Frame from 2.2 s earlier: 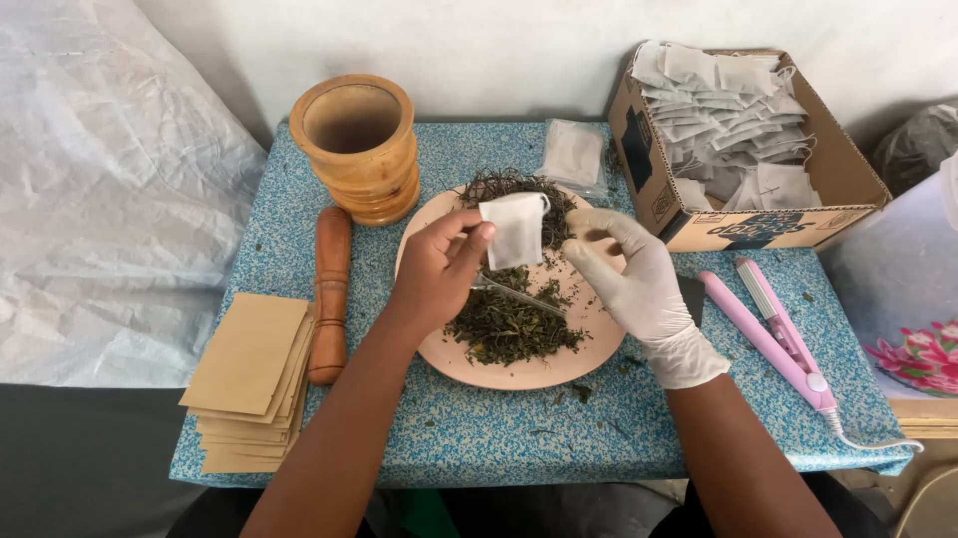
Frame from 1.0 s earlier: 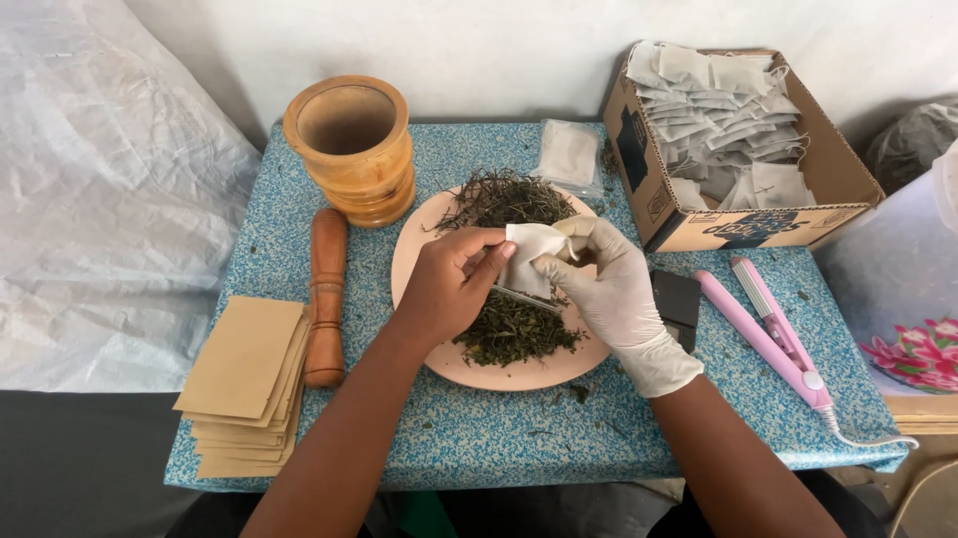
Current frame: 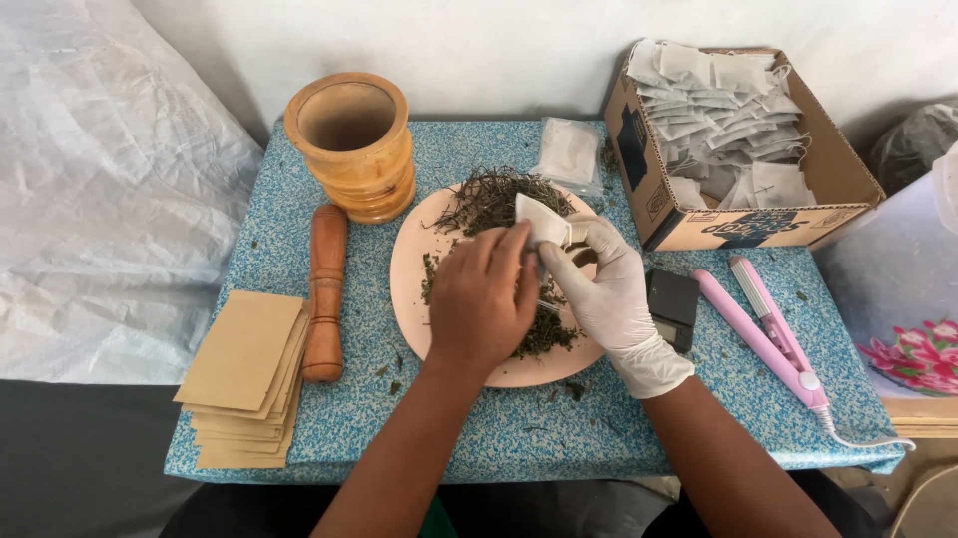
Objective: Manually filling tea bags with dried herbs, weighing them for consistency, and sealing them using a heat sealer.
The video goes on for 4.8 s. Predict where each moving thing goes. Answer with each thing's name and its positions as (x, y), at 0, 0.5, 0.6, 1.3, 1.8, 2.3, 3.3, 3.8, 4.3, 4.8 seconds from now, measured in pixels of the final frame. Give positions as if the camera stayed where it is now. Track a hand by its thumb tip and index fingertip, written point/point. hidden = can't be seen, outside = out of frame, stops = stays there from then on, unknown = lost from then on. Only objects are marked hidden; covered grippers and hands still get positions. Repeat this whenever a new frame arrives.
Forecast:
white drawstring tea bag: (542, 224) (564, 210) (571, 206) (693, 224) (682, 244) (694, 269) (717, 300) (702, 277) (688, 279) (689, 282)
left hand: (532, 257)/(529, 226) (547, 238)/(546, 187) (560, 223)/(543, 163) (681, 237)/(694, 228) (673, 263)/(684, 244) (668, 274)/(697, 264) (701, 293)/(696, 258) (680, 274)/(666, 246) (677, 303)/(689, 289) (660, 300)/(680, 291)
right hand: (538, 244)/(548, 245) (564, 234)/(557, 229) (578, 227)/(574, 215) (708, 302)/(718, 254) (693, 327)/(701, 259) (713, 296)/(716, 268) (705, 306)/(754, 261) (713, 295)/(727, 290) (700, 300)/(695, 286) (717, 296)/(713, 284)

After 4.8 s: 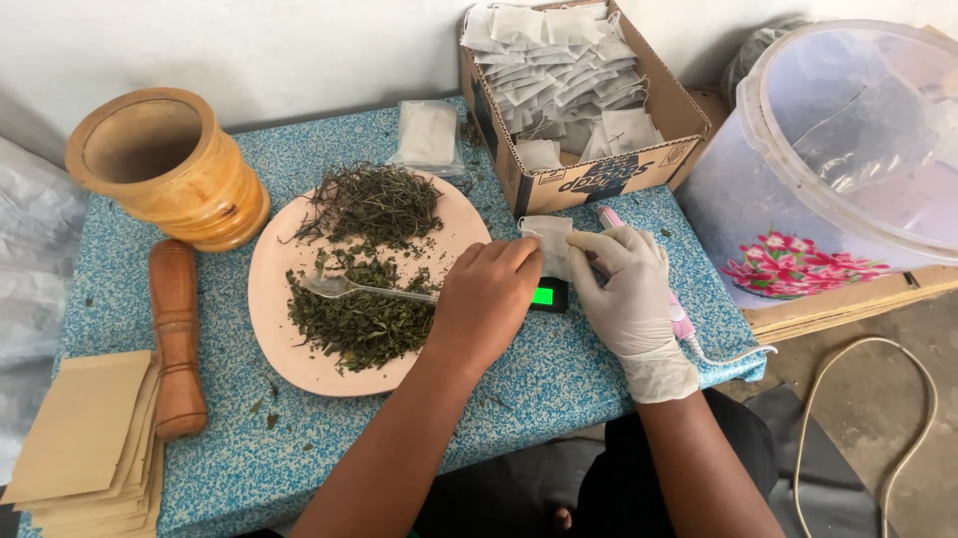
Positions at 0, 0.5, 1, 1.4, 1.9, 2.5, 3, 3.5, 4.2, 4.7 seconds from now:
white drawstring tea bag: (548, 247) (548, 247) (548, 247) (548, 247) (548, 247) (548, 247) (546, 243) (537, 215) (339, 206) (329, 220)
clear plastic spoon: (368, 290) (368, 290) (368, 290) (368, 290) (368, 290) (368, 290) (368, 290) (368, 290) (366, 292) (389, 256)
left hand: (525, 268)/(541, 255) (522, 269)/(541, 255) (522, 270)/(538, 254) (523, 271)/(539, 255) (522, 271)/(540, 255) (522, 272)/(539, 254) (522, 273)/(540, 255) (516, 239)/(500, 203) (302, 211)/(314, 195) (284, 218)/(297, 196)
right hand: (577, 253)/(572, 241) (573, 252)/(569, 240) (571, 253)/(568, 241) (570, 254)/(567, 242) (570, 255)/(566, 241) (569, 256)/(565, 242) (557, 267)/(555, 255) (536, 244)/(541, 243) (381, 295)/(395, 286) (391, 266)/(391, 251)

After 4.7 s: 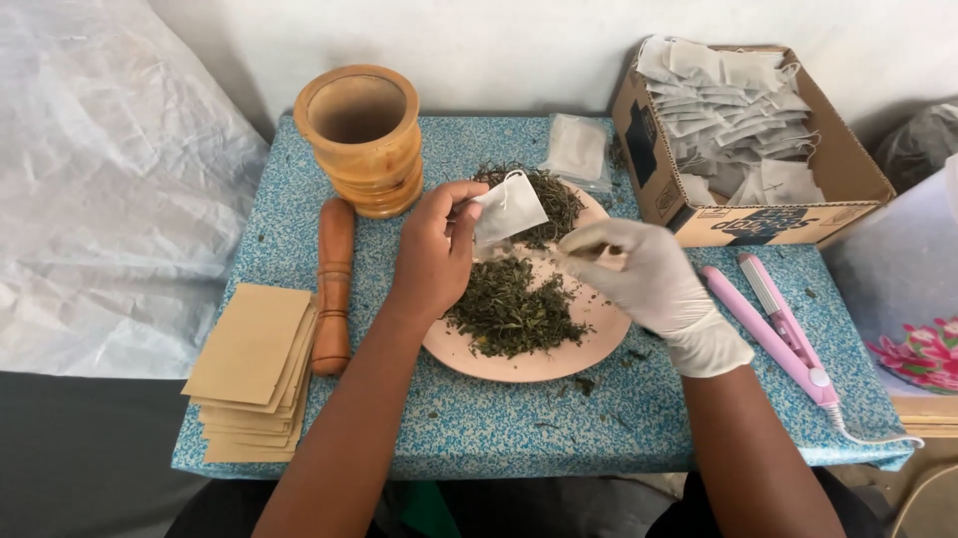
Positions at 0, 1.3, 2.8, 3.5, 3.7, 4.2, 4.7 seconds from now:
white drawstring tea bag: (507, 211) (517, 215) (517, 222) (520, 226) (517, 221) (510, 221) (503, 229)
clear plastic spoon: (557, 256) (588, 203) (596, 207) (585, 215) (600, 207) (612, 202) (601, 209)
left hand: (471, 201)/(484, 184) (505, 235)/(493, 186) (489, 220)/(497, 189) (494, 226)/(505, 195) (488, 223)/(499, 193) (482, 221)/(488, 189) (522, 257)/(506, 198)
right hand: (556, 265)/(557, 251) (617, 194)/(626, 201) (622, 200)/(617, 201) (602, 204)/(602, 205) (620, 197)/(619, 199) (637, 188)/(637, 194) (607, 201)/(614, 199)

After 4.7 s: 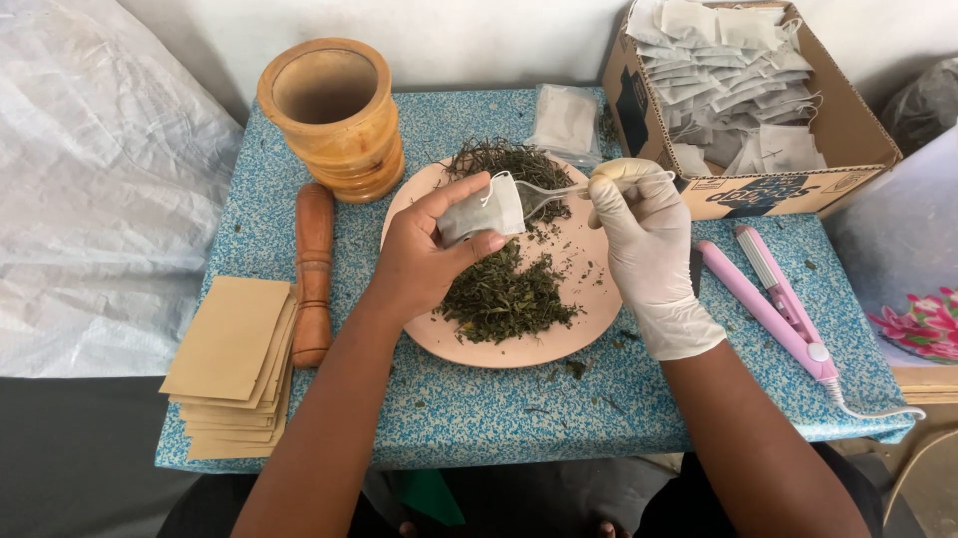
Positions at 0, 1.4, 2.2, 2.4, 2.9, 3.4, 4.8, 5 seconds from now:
white drawstring tea bag: (482, 211) (481, 209) (472, 202) (466, 197) (446, 188) (506, 220) (521, 235) (521, 236)
clear plastic spoon: (585, 185) (576, 187) (581, 181) (584, 179) (544, 215) hidden hidden hidden
left hand: (502, 240)/(484, 177) (497, 237)/(483, 172) (486, 223)/(473, 164) (451, 200)/(456, 164) (440, 190)/(428, 146) (489, 224)/(480, 213) (505, 229)/(498, 188) (497, 226)/(490, 184)
right hand: (591, 176)/(599, 173) (602, 173)/(598, 179) (610, 169)/(605, 174) (618, 163)/(614, 170) (551, 214)/(555, 206) (519, 248)/(530, 197) (541, 212)/(551, 185) (529, 226)/(546, 191)

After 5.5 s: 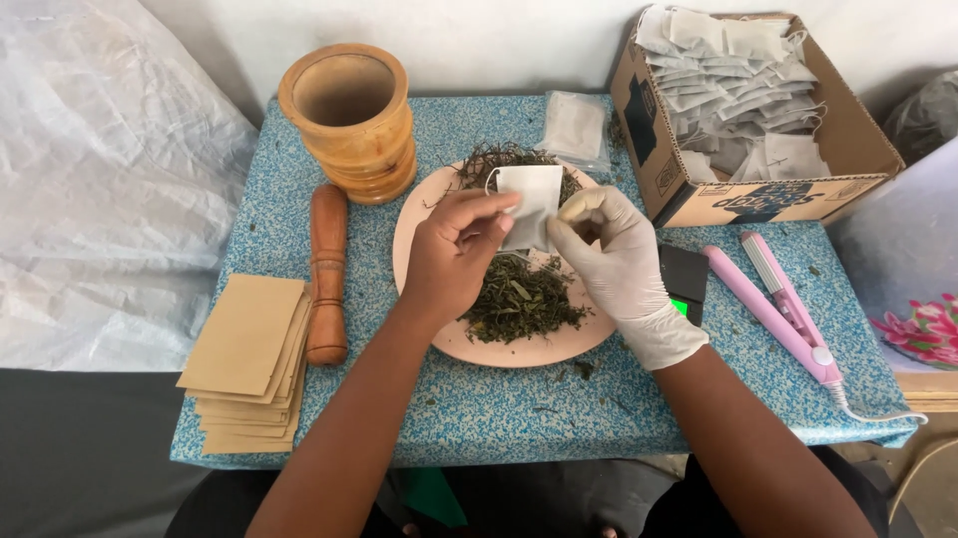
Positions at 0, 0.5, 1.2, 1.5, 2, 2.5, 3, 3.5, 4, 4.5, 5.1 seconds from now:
white drawstring tea bag: (528, 208) (607, 200) (695, 260) (705, 261) (705, 261) (705, 261) (705, 261) (702, 257) (698, 257) (700, 256) (712, 230)
left hand: (505, 218)/(517, 196) (586, 220)/(587, 178) (685, 271)/(690, 268) (675, 249)/(683, 235) (677, 255)/(705, 236) (672, 257)/(697, 234) (670, 261)/(698, 239) (656, 279)/(683, 277) (663, 287)/(684, 278) (665, 284)/(686, 277) (706, 231)/(684, 239)
right hand: (536, 222)/(556, 220) (621, 222)/(618, 211) (710, 276)/(703, 263) (751, 264)/(739, 250) (751, 264)/(745, 253) (747, 267)/(741, 255) (732, 271)/(729, 258) (701, 286)/(703, 273) (698, 287)/(702, 275) (699, 285)/(701, 275) (757, 276)/(783, 240)

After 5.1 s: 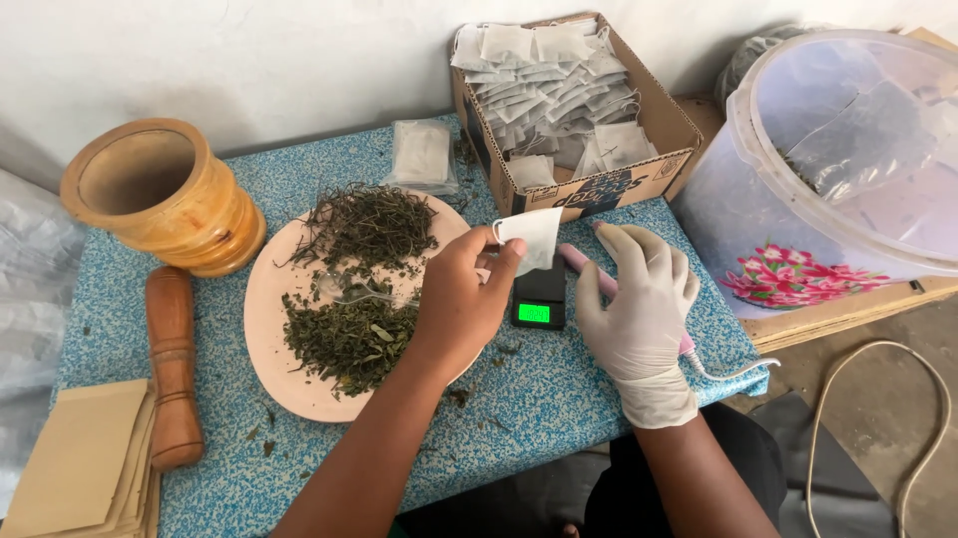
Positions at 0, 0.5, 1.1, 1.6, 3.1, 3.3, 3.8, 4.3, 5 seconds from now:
white drawstring tea bag: (528, 241) (525, 241) (536, 257) (537, 263) (514, 256) (509, 259) (494, 249) (518, 220) (507, 226)
pink heat-sealing iron: (632, 291) (630, 281) (606, 270) (597, 269) (575, 253) (561, 246) (559, 252) (583, 235) (572, 241)
left hand: (520, 244)/(514, 251) (505, 234)/(506, 241) (524, 251)/(531, 242) (525, 254)/(539, 240) (532, 240)/(521, 212) (510, 228)/(500, 205) (506, 219)/(494, 204) (516, 235)/(499, 197) (525, 243)/(504, 195)
right hand: (594, 270)/(604, 232) (591, 269)/(622, 224) (569, 275)/(595, 225) (567, 276)/(579, 238) (540, 253)/(547, 212) (527, 246)/(525, 205) (536, 254)/(540, 239) (579, 228)/(567, 212) (562, 238)/(559, 218)

